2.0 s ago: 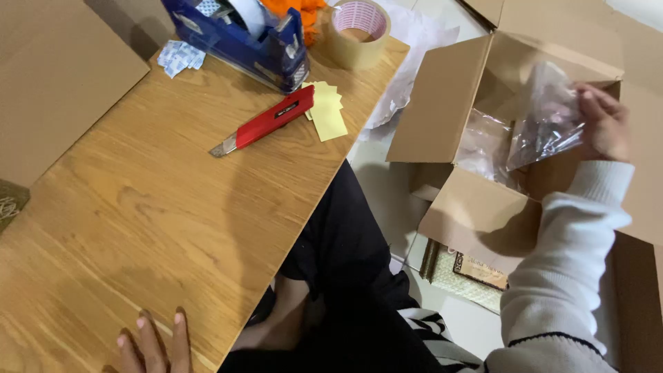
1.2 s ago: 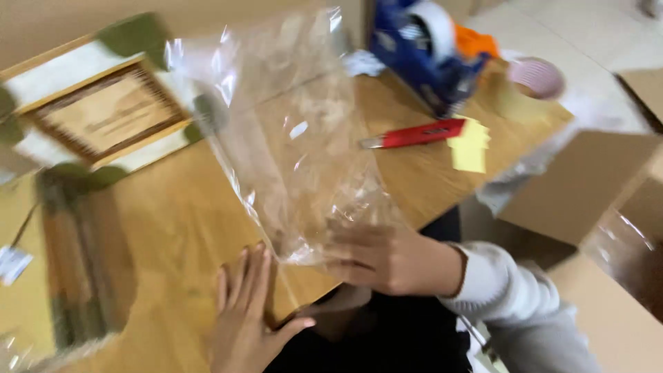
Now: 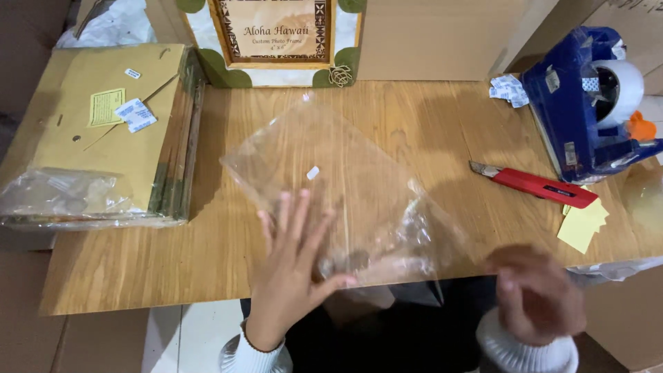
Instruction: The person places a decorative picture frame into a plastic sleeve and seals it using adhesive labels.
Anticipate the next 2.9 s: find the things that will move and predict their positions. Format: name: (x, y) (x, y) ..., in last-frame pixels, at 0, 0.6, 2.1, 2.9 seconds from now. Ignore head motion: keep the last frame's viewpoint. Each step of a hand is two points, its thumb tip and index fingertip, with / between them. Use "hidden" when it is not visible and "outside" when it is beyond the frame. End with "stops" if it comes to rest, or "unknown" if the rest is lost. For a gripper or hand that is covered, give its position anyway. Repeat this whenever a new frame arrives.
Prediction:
clear plastic sleeve: (337, 192) (328, 195) (327, 199) (320, 193)
left hand: (358, 281)/(330, 208) (363, 279)/(350, 223) (371, 299)/(396, 232) (389, 291)/(390, 224)
right hand: (506, 278)/(508, 273) (412, 254)/(426, 220) (389, 314)/(399, 206) (365, 60)/(379, 32)

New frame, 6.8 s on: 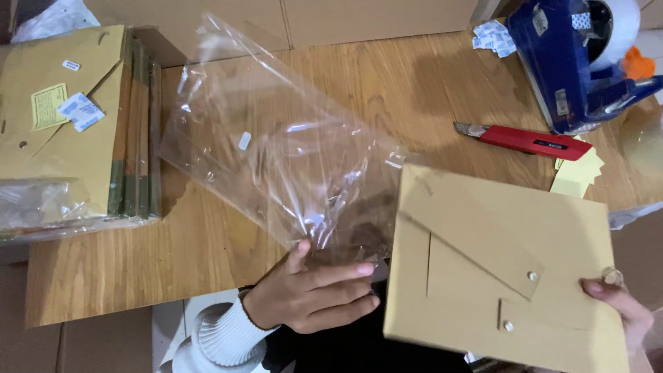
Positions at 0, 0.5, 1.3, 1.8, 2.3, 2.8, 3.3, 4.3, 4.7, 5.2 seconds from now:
clear plastic sleeve: (285, 150) (282, 144) (283, 133) (283, 123) (290, 99) (256, 103) (254, 111) (250, 101) (263, 97) (282, 101)
green and white decorative picture frame: hidden hidden (468, 248) (459, 247) (457, 234) (436, 235) (404, 246) (407, 225) (405, 217) (423, 216)
left hand: (359, 301)/(373, 300) (357, 297)/(363, 302) (337, 287)/(351, 289) (366, 283)/(371, 289) (357, 248)/(343, 206) (365, 243)/(345, 206) (347, 205)/(357, 172) (251, 195)/(271, 174) (294, 205)/(267, 172) (317, 224)/(289, 184)

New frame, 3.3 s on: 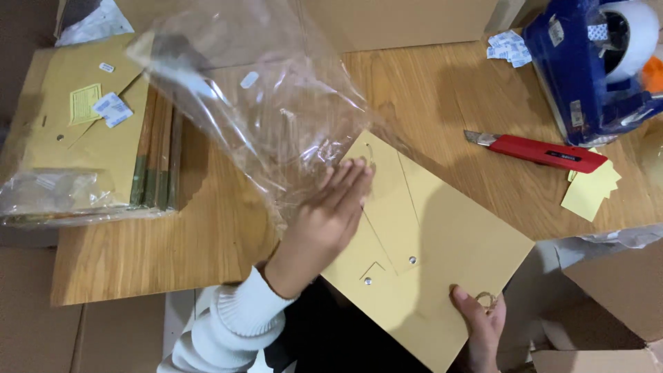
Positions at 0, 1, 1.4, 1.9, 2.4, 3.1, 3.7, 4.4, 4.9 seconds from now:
clear plastic sleeve: (275, 109) (272, 99) (284, 97) (302, 101) (287, 113) (233, 126) (314, 92) (327, 104) (321, 127)
green and white decorative picture frame: (414, 249) (419, 227) (418, 218) (438, 219) (416, 218) (412, 222) (410, 197) (406, 192) (401, 190)
left hand: (359, 203)/(370, 171) (268, 187)/(287, 169) (307, 199)/(284, 168) (328, 219)/(304, 180) (306, 201)/(304, 169) (421, 151)/(396, 120) (481, 193)/(485, 136) (332, 196)/(314, 168) (429, 235)/(447, 129)
right hand: (459, 291)/(473, 265) (475, 290)/(480, 285) (468, 292)/(481, 300) (491, 295)/(506, 314) (468, 294)/(476, 291) (437, 282)/(463, 255) (438, 268)/(466, 242) (440, 264)/(458, 241) (425, 274)/(465, 250)

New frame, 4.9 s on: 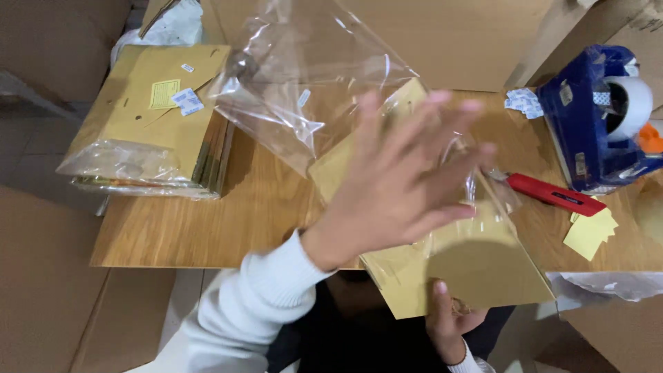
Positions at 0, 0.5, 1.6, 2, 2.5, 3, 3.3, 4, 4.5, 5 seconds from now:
clear plastic sleeve: (363, 140) (372, 143) (426, 117) (359, 135) (384, 137) (453, 101) (431, 108) (370, 140) (380, 148) (361, 153)
green and white decorative picture frame: (427, 205) (423, 209) (462, 174) (426, 190) (432, 187) (459, 149) (440, 161) (389, 184) (400, 179) (377, 202)
left hand: (477, 216)/(494, 141) (529, 237)/(473, 212) (393, 174)/(297, 133) (531, 226)/(475, 186) (544, 282)/(498, 233) (367, 163)/(321, 117) (387, 162)/(376, 141) (324, 172)/(318, 120) (373, 179)/(359, 158) (341, 217)/(327, 181)
right hand: (441, 284)/(481, 267) (435, 284)/(482, 267) (453, 264)/(508, 269) (434, 268)/(503, 254) (434, 266)/(468, 249) (460, 245)/(488, 220) (447, 244)/(470, 218) (419, 256)/(409, 249) (411, 247)/(392, 222) (531, 299)/(493, 275)

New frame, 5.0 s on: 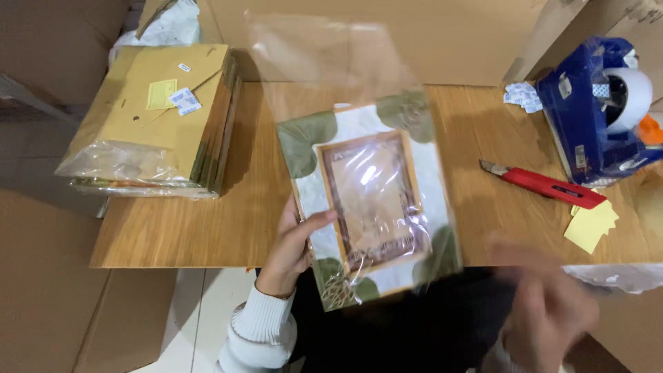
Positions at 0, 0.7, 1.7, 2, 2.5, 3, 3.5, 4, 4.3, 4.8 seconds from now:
clear plastic sleeve: (354, 150) (400, 154) (332, 129) (366, 145) (361, 204) (366, 198) (366, 215) (361, 204) (359, 189) (355, 192)
green and white decorative picture frame: (371, 199) (395, 222) (360, 181) (390, 192) (389, 241) (392, 238) (385, 249) (374, 229) (369, 208) (362, 210)
left hand: (335, 214)/(320, 179) (355, 219)/(339, 180) (311, 195)/(295, 169) (339, 197)/(286, 160) (314, 51)/(299, 83) (325, 48)/(296, 42) (430, 211)/(411, 177) (447, 238)/(433, 207) (449, 244)/(432, 209) (432, 239)/(437, 202)
right hand: (523, 292)/(486, 270) (473, 207)/(463, 184) (504, 229)/(458, 184) (465, 234)/(467, 215) (477, 257)/(469, 251) (480, 255)/(479, 232) (487, 285)/(474, 220) (449, 288)/(461, 221) (422, 276)/(449, 232) (416, 279)/(429, 227)

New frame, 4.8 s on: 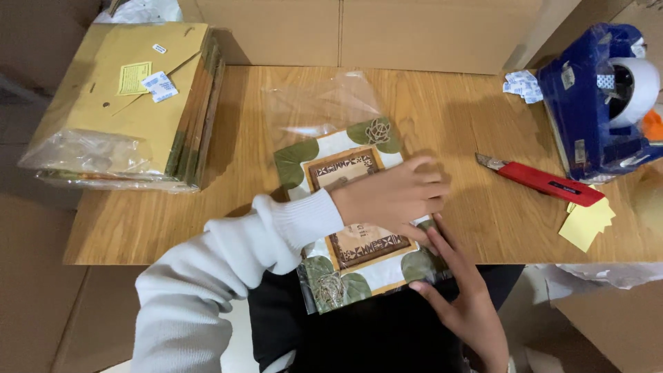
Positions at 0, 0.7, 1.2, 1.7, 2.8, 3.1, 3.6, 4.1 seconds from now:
clear plastic sleeve: (350, 192) (345, 185) (342, 181) (340, 179) (340, 173) (343, 173) stops
green and white decorative picture frame: (357, 210) (350, 206) (346, 199) (342, 180) (338, 158) (343, 159) stops
left hand: (430, 242)/(436, 203) (330, 299)/(309, 231) (326, 289)/(296, 228) (315, 269)/(297, 225) (343, 253)/(345, 230) (342, 262)/(354, 236) (347, 259)/(364, 239) (357, 266)/(375, 246)
right hand: (412, 284)/(427, 230) (392, 289)/(396, 243) (388, 277)/(396, 225) (392, 263)/(396, 219) (376, 310)/(368, 289) (345, 295)/(349, 261) (360, 269)/(356, 252) (349, 261)/(342, 227)

